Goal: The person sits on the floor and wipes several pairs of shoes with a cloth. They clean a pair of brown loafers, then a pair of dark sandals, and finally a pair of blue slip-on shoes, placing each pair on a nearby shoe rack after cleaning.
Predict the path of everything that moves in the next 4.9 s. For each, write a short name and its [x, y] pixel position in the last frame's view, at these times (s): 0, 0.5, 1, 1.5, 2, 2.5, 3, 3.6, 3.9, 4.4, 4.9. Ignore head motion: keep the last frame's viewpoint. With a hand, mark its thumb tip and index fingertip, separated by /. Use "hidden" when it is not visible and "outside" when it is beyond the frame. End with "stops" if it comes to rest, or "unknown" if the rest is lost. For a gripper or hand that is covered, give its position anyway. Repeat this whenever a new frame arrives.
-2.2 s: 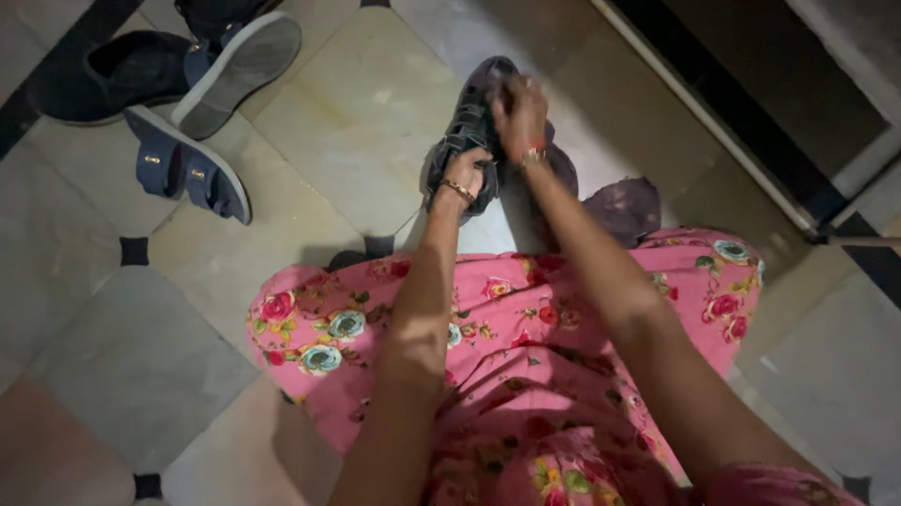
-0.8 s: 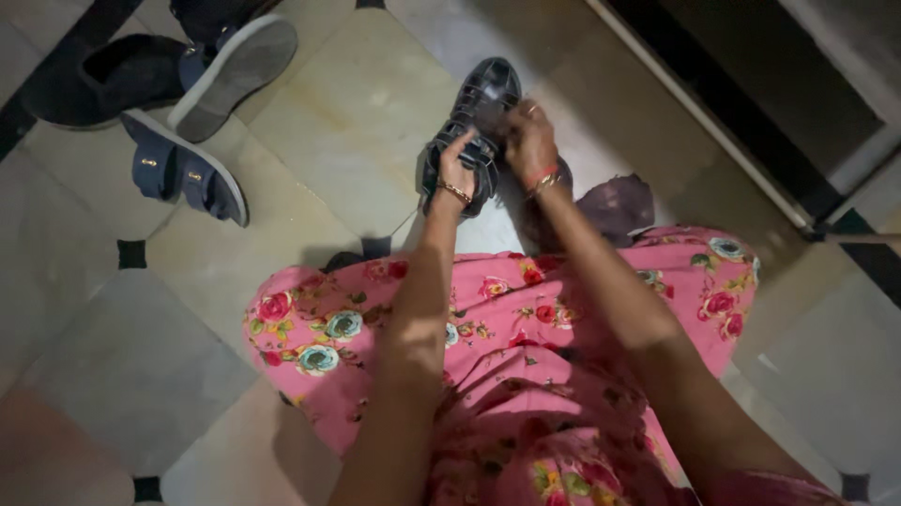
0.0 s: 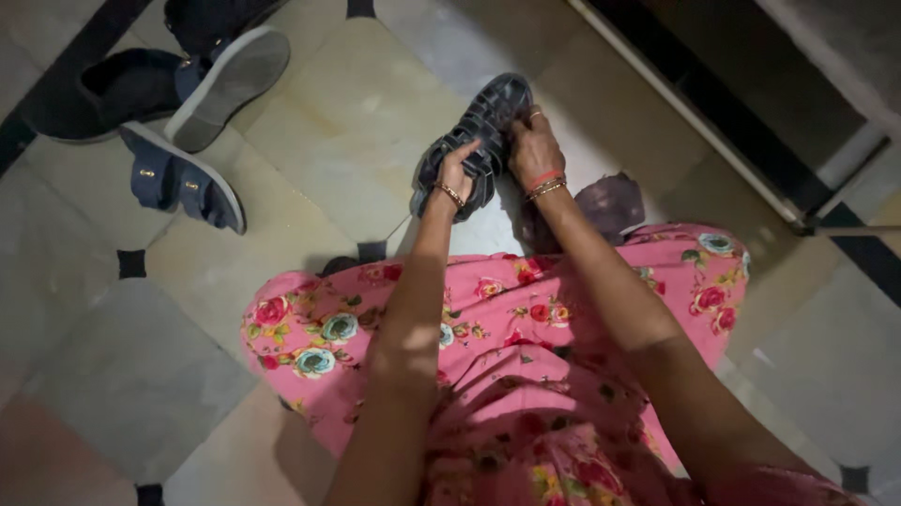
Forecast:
dark purple cloth: [580, 207] [563, 205] [575, 191] [583, 202] [577, 203] [554, 192] [572, 205] [566, 197] [565, 204] [554, 194] [570, 211]
left hand: [469, 140]/[484, 133] [472, 133]/[485, 130] [475, 132]/[491, 126] [473, 127]/[485, 122] [452, 121]/[460, 126] [445, 121]/[479, 115] [444, 119]/[481, 122] [444, 123]/[481, 119] [443, 122]/[486, 128] [443, 125]/[475, 118] [439, 126]/[477, 126]
right hand: [519, 145]/[511, 124] [517, 110]/[519, 100] [504, 151]/[494, 125] [522, 126]/[511, 105] [508, 193]/[496, 167] [470, 150]/[459, 122] [509, 190]/[489, 163] [490, 163]/[473, 135] [514, 187]/[491, 161] [486, 139]/[468, 112] [514, 168]/[486, 142]

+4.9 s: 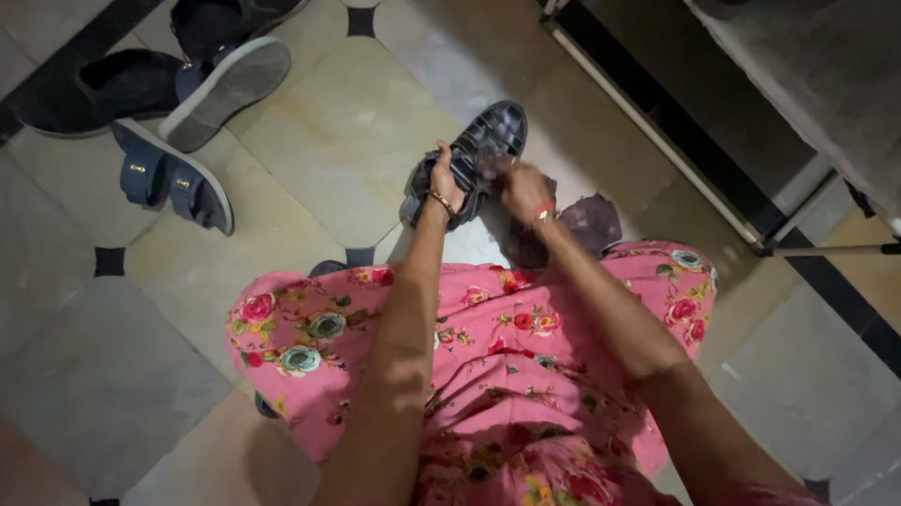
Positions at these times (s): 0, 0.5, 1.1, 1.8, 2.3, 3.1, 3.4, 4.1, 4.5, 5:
black strapped sandal: [466, 162] [466, 164] [467, 159] [467, 160] [466, 159] [482, 157] [449, 142] [432, 146] [432, 149] [426, 152]
dark purple cloth: [563, 225] [561, 217] [550, 223] [562, 217] [562, 223] [564, 190] [574, 188] [553, 177] [570, 208] [571, 209]
left hand: [439, 140]/[475, 142] [440, 137]/[474, 138] [438, 138]/[472, 138] [436, 140]/[468, 138] [440, 131]/[459, 136] [430, 213]/[450, 178] [453, 206]/[431, 178] [493, 152]/[477, 144] [477, 121]/[481, 126] [458, 128]/[488, 132]
right hand: [511, 182]/[486, 156] [504, 145]/[485, 108] [528, 140]/[511, 120] [519, 169]/[507, 123] [523, 177]/[513, 141] [613, 152]/[615, 144] [623, 147]/[619, 141] [586, 129]/[598, 114] [540, 136]/[551, 124] [509, 162]/[516, 144]

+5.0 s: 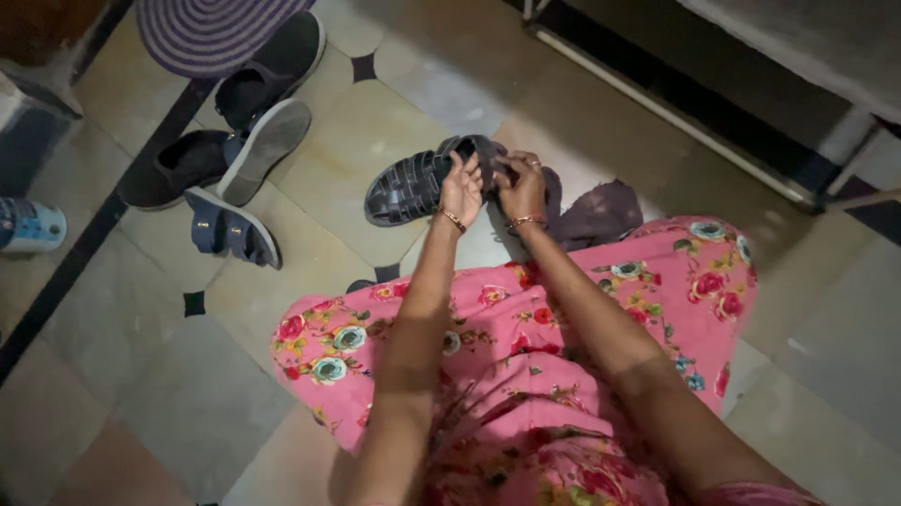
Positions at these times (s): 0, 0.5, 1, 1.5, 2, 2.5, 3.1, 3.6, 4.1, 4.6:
left hand: [451, 153]/[484, 151] [438, 150]/[475, 141] [435, 155]/[471, 144] [439, 156]/[472, 142] [441, 153]/[486, 138] [441, 155]/[474, 144] [442, 151]/[475, 141] [461, 145]/[480, 145] [495, 201]/[469, 158] [472, 183]/[467, 168]
right hand: [498, 175]/[500, 157] [484, 151]/[473, 135] [489, 176]/[492, 162] [480, 153]/[476, 141] [487, 175]/[486, 163] [483, 164]/[479, 155] [487, 160]/[486, 150] [496, 179]/[493, 170] [495, 168]/[495, 158] [501, 153]/[500, 141]

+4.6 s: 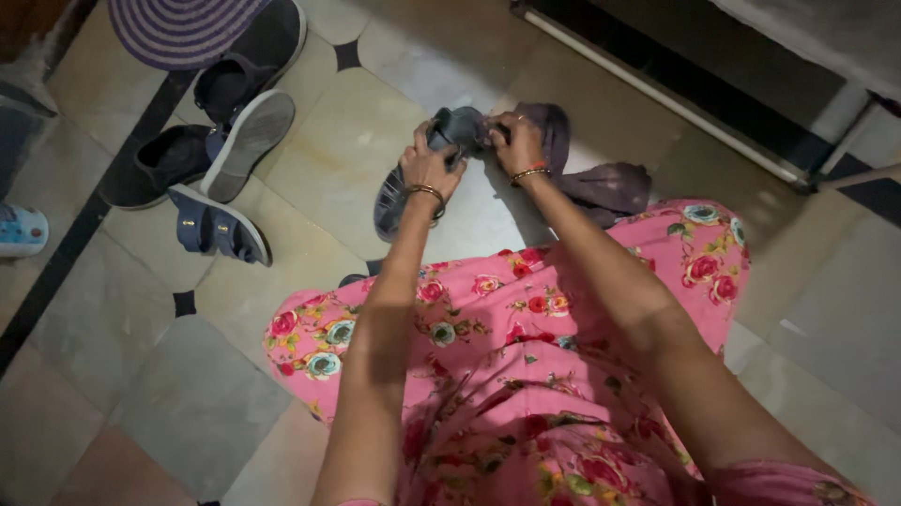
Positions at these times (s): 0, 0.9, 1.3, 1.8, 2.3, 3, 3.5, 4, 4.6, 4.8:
black strapped sandal: [428, 166] [464, 183] [470, 181] [466, 182] [471, 181] [461, 183] [462, 182] [443, 170] [434, 147] [440, 140]
dark purple cloth: [574, 171] [563, 176] [570, 175] [563, 175] [573, 169] [564, 173] [567, 170] [567, 185] [563, 156] [579, 166]
left hand: [465, 165]/[458, 149] [479, 170]/[464, 138] [488, 176]/[474, 136] [485, 169]/[471, 132] [492, 181]/[473, 137] [492, 172]/[475, 139] [491, 172]/[477, 140] [479, 187]/[488, 157] [485, 161]/[470, 128] [475, 162]/[475, 130]
right hand: [493, 132]/[492, 119] [478, 159]/[473, 145] [482, 121]/[481, 111] [484, 160]/[489, 150] [491, 121]/[495, 108] [494, 160]/[494, 147] [480, 138]/[474, 123] [515, 178]/[509, 163] [474, 117]/[469, 107] [485, 125]/[477, 110]

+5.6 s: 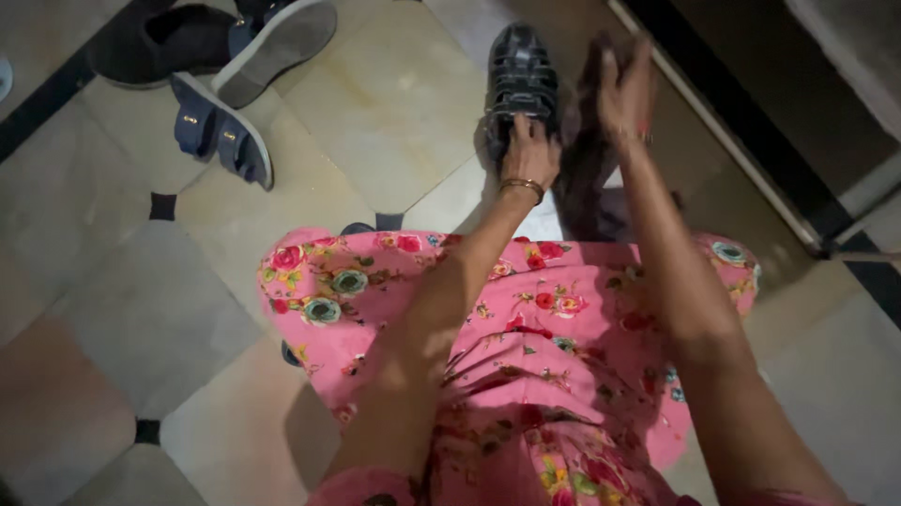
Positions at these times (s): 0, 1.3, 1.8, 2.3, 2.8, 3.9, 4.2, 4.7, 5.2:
black strapped sandal: [521, 98] [518, 120] [522, 137] [519, 139] [517, 134] [515, 144] [512, 152] [515, 149] [517, 138]
dark purple cloth: [591, 148] [608, 162] [613, 152] [594, 133] [591, 169] [579, 146] [577, 145] [576, 153] [598, 180]
left hand: [553, 136]/[539, 130] [550, 167]/[538, 138] [560, 163]/[546, 135] [561, 171]/[543, 145] [556, 159]/[543, 140] [547, 191]/[540, 162] [551, 193]/[540, 170] [559, 176]/[543, 151] [560, 159]/[548, 147]
right hand: [610, 57]/[641, 33] [548, 137]/[548, 128] [511, 87]/[503, 61] [529, 115]/[508, 95] [550, 151]/[544, 144] [521, 90]/[498, 76] [499, 97]/[492, 70] [530, 134]/[505, 115] [545, 103]/[540, 98]

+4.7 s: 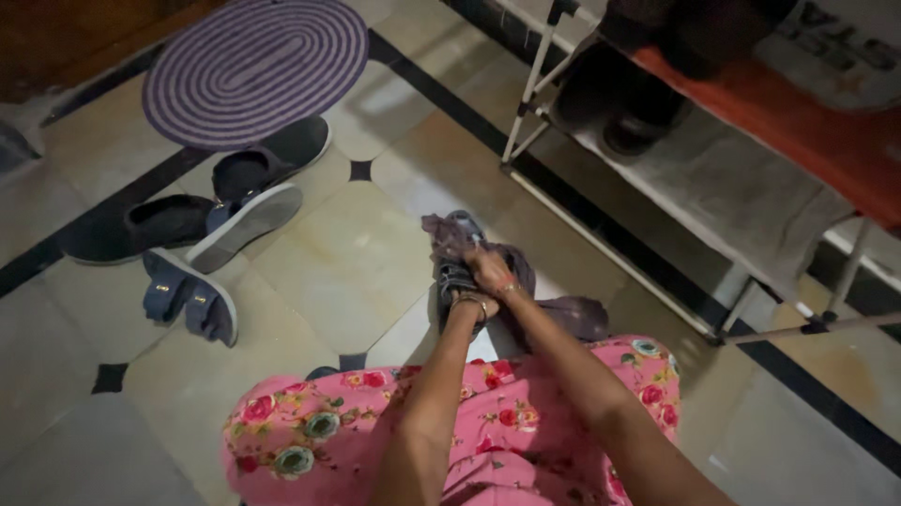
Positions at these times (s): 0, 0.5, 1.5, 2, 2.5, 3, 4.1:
black strapped sandal: [460, 275] [462, 266] [462, 259] [452, 275] [450, 281] [469, 271] [478, 280]
dark purple cloth: [512, 275] [534, 296] [549, 300] [512, 291] [512, 305] [534, 310] [530, 316]
left hand: [501, 295]/[484, 276] [500, 282]/[488, 272] [490, 268]/[492, 270] [468, 277]/[470, 277] [475, 289]/[480, 295] [500, 294]/[499, 282] [297, 499]/[272, 465]
right hand: [473, 263]/[451, 248] [483, 238]/[478, 235] [492, 251]/[492, 238] [461, 245]/[459, 227] [464, 237]/[453, 214] [498, 270]/[489, 248] [525, 269]/[523, 251]

